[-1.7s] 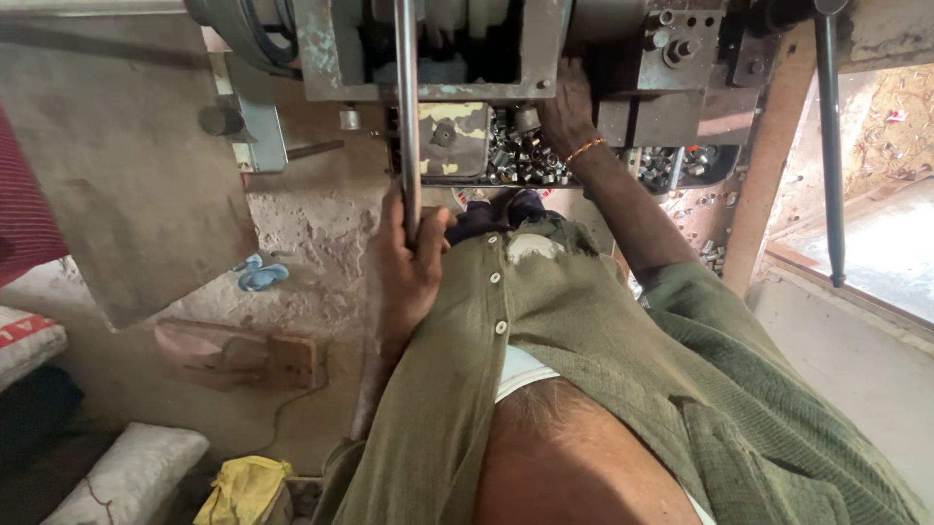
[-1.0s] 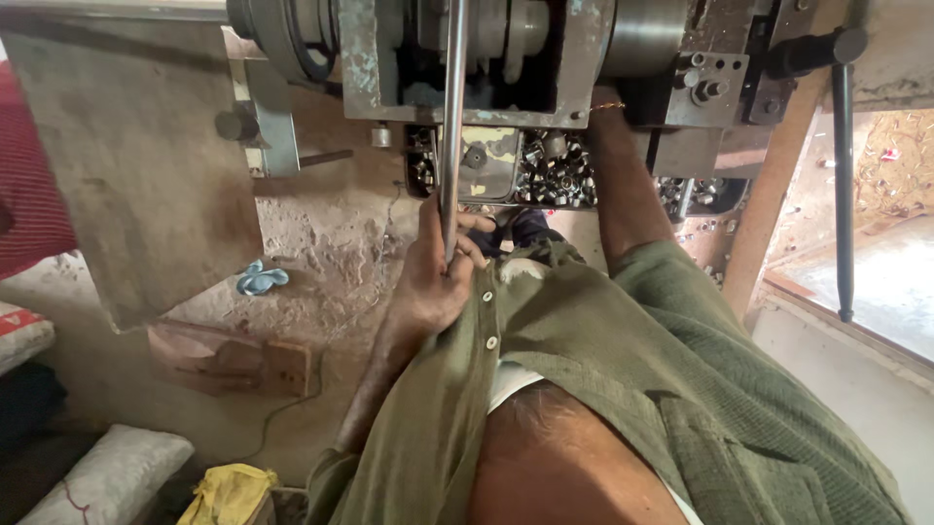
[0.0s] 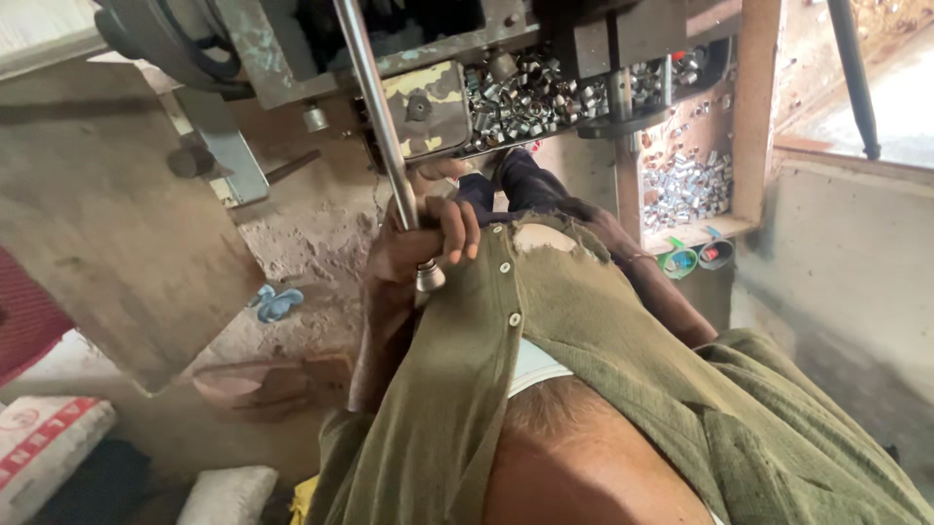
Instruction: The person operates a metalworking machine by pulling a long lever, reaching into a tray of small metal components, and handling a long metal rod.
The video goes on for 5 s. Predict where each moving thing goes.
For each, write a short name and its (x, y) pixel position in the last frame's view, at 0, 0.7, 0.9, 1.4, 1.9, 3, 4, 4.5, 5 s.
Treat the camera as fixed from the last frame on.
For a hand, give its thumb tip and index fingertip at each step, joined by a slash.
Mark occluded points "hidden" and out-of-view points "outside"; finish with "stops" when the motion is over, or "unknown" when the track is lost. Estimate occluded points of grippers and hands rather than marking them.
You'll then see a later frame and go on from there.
long chrome machine lever with knob end: (378, 117) (373, 111) (369, 85) (368, 65) (315, 51) (344, 112) (349, 96) (330, 92) (332, 99)
short steel rod tool: (667, 80) (667, 80) (667, 80) (667, 80) (692, 60) (709, 90) (544, 73) (527, 67) (538, 68)
left hand: (452, 246)/(466, 163) (420, 251)/(419, 224) (420, 242)/(417, 219) (451, 234)/(430, 176) (401, 194)/(375, 170) (394, 209)/(390, 188) (392, 198)/(392, 168) (392, 220)/(390, 192) (399, 231)/(397, 202)
right hand: (567, 219)/(560, 203) (601, 226)/(599, 224) (603, 219)/(604, 214) (661, 154)/(663, 151) (655, 91)/(675, 76) (677, 127)/(678, 137) (546, 97)/(561, 85) (524, 96)/(531, 81) (529, 92)/(530, 102)

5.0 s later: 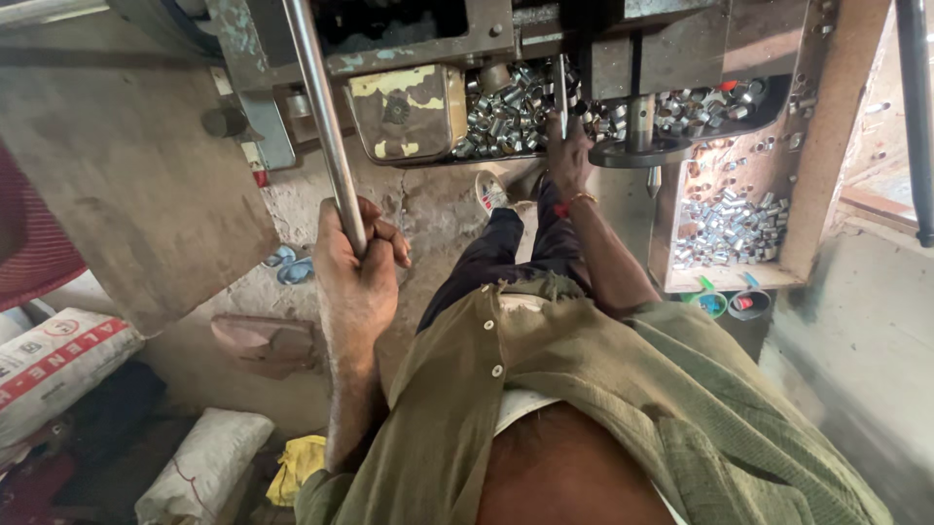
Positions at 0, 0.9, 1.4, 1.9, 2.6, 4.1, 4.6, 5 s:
long chrome machine lever with knob end: (323, 111) (346, 121) (342, 116) (341, 110) (321, 84) (323, 104) stops
short steel rod tool: (562, 95) (530, 86) (534, 87) (545, 83) (559, 85) (552, 74) (555, 78) (559, 76)
left hand: (374, 246)/(374, 219) (379, 217)/(381, 191) (376, 213)/(377, 186) (377, 213)/(379, 188) (372, 216)/(369, 198) (374, 238)/(371, 222) stops
right hand: (556, 114)/(558, 123) (520, 105)/(530, 126) (524, 109)/(538, 123) (538, 103)/(554, 117) (553, 101)/(562, 116) (543, 78)/(557, 97) (545, 94)/(565, 123) (553, 81)/(563, 100)

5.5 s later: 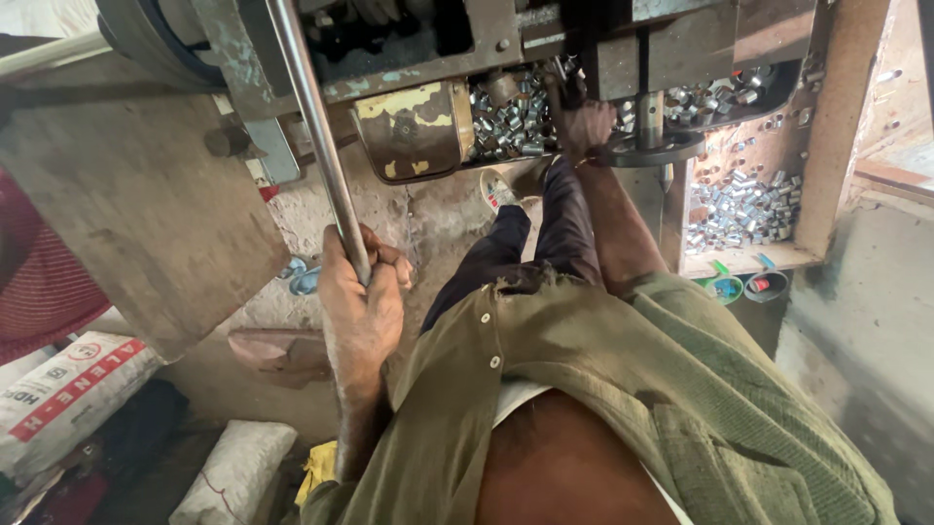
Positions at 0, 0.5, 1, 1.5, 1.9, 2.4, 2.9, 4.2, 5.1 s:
long chrome machine lever with knob end: (318, 128) (317, 130) (314, 132) (312, 160) (304, 182) (315, 209) (275, 260) stops
short steel rod tool: (560, 71) (562, 69) (553, 75) (544, 81) (540, 96) (553, 125) (553, 160) (518, 273) (528, 281)
left hand: (380, 268)/(375, 248) (381, 264)/(375, 247) (378, 261)/(373, 247) (371, 266)/(368, 249) (367, 260)/(368, 249) (379, 242)/(377, 210) (379, 218)/(394, 190) (475, 283)/(474, 257) (489, 280)/(483, 258)
right hand: (554, 93)/(572, 116) (550, 88)/(563, 89) (550, 71)/(563, 73) (536, 95)/(553, 113) (532, 106)/(544, 128) (562, 113)/(565, 152) (578, 208)/(584, 230) (560, 287)/(560, 262) (563, 301)/(569, 288)

